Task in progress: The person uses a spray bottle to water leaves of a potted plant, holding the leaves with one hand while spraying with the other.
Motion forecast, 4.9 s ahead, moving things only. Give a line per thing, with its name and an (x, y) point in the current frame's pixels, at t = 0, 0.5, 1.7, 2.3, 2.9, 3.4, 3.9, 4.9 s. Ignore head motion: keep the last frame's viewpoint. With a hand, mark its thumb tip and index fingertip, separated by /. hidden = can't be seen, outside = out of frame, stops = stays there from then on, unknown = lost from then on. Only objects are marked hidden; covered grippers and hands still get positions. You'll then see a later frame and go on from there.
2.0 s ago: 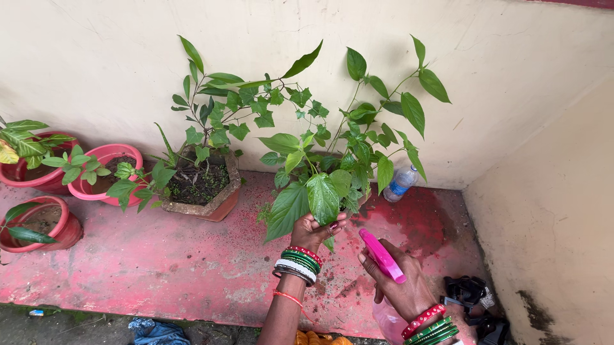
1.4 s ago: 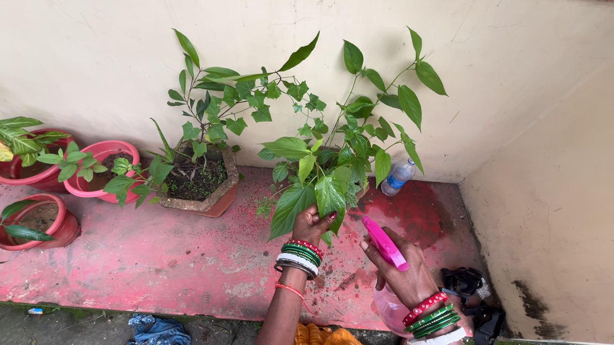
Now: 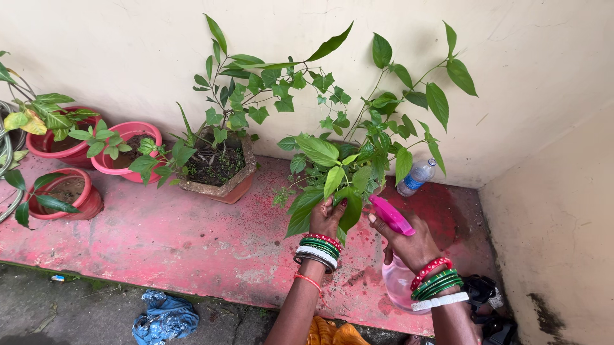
left hand: (345, 203)/(346, 191) (343, 206)/(340, 195) (343, 219)/(342, 207) (339, 218)/(336, 206) (343, 217)/(337, 202) (332, 191)/(337, 183) (334, 192)/(332, 178) (330, 211)/(322, 197)
right hand: (371, 219)/(374, 221) (373, 229)/(377, 221) (374, 223)/(379, 212) (376, 229)/(379, 225) (375, 230)/(378, 225) (377, 228)/(380, 219) (377, 230)/(382, 223) (369, 235)/(370, 223)

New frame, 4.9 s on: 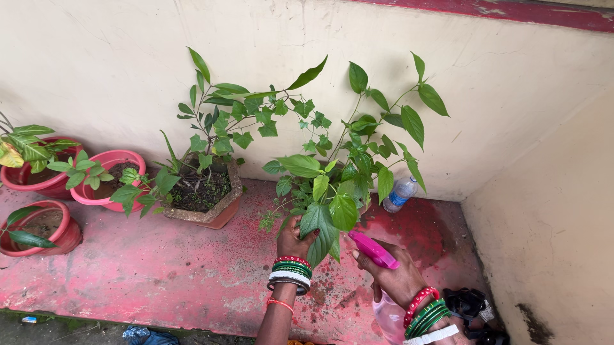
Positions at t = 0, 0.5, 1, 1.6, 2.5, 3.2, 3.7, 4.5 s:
left hand: (317, 232)/(309, 218) (319, 237)/(310, 222) (314, 236)/(309, 223) (302, 225)/(302, 217) (312, 234)/(307, 217) (299, 225)/(303, 228) (306, 234)/(307, 225) (298, 227)/(305, 237)

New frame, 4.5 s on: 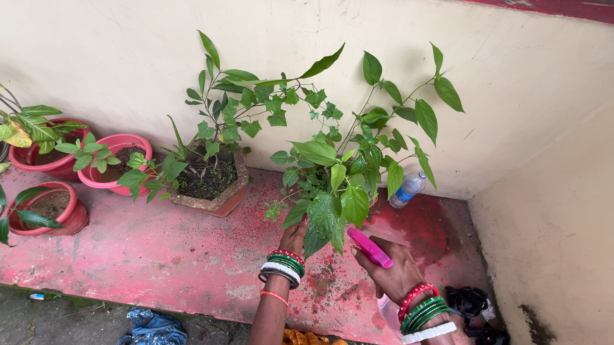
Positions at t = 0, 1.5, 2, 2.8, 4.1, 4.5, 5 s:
left hand: (303, 219)/(309, 230) (324, 248)/(324, 226) (326, 242)/(323, 229) (311, 224)/(301, 211) (314, 227)/(311, 217) (313, 229)/(307, 215) (310, 227)/(302, 215)
right hand: (356, 251)/(361, 251) (356, 257)/(362, 258) (355, 258)/(361, 262) (353, 255)/(356, 247) (354, 247)/(358, 234) stops

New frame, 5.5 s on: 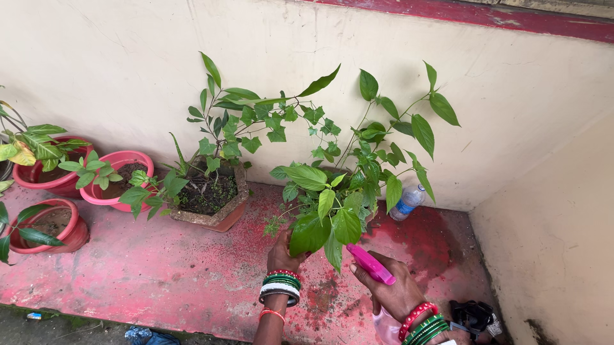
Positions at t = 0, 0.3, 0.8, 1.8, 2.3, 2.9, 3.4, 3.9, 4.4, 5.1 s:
pink spray bottle: (381, 291) (383, 290) (387, 293) (380, 281) (370, 250) (377, 255) (391, 276) (396, 281) (389, 281) (386, 282)
left hand: (309, 253)/(296, 231) (314, 247)/(298, 225) (310, 257)/(303, 237) (322, 260)/(310, 279) (337, 245)/(355, 247) (335, 244)/(354, 249) (294, 193)/(314, 198) (327, 200)/(329, 191) (326, 199)/(328, 189) (329, 216)/(322, 206)
right hand: (354, 269)/(359, 263) (356, 266)/(360, 261) (360, 271)/(363, 260) (380, 237)/(365, 233) (358, 224)/(367, 200) (360, 254)/(365, 218) (374, 258)/(372, 253) (374, 263)/(367, 248) (369, 269)/(363, 248) (365, 268)/(355, 250)

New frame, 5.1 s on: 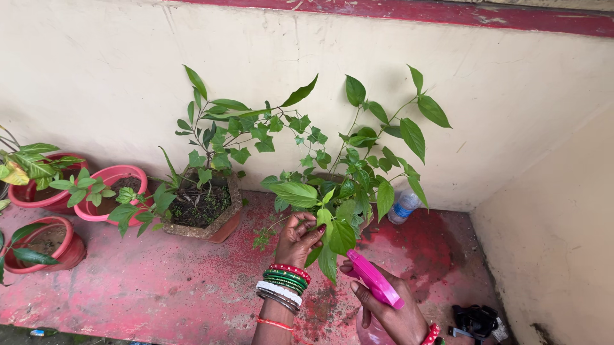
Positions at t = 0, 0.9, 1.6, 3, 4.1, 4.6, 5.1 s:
pink spray bottle: (376, 299) (377, 294) (375, 287) (373, 289) (375, 288) (377, 288) (377, 277)
left hand: (319, 230)/(312, 219) (328, 230)/(319, 219) (328, 227)/(324, 218) (324, 230)/(320, 209) (318, 225)/(310, 213) (322, 237)/(309, 215) (324, 244)/(316, 216)
right hand: (354, 286)/(345, 266) (354, 275)/(352, 256) (354, 272)/(352, 259) (353, 275)/(349, 260) (356, 273)/(356, 259) stops

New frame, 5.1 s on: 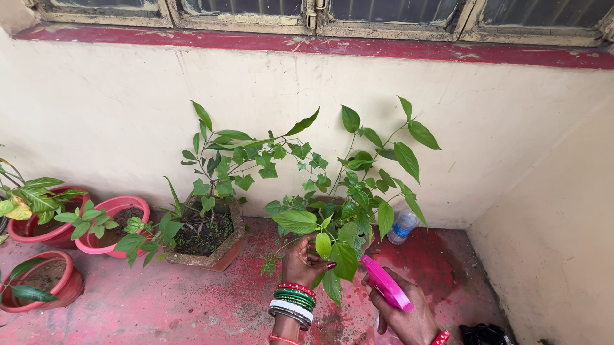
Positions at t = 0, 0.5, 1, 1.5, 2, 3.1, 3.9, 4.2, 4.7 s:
pink spray bottle: (388, 295) (383, 296) (384, 308) (388, 315) (392, 319) stops
left hand: (332, 266)/(322, 238) (336, 263)/(328, 225) (316, 235)/(334, 235) (325, 238)/(323, 231) (330, 249)/(326, 238) (335, 249)/(332, 245) (336, 264)/(331, 249) (340, 262)/(335, 244) (340, 262)/(335, 253)

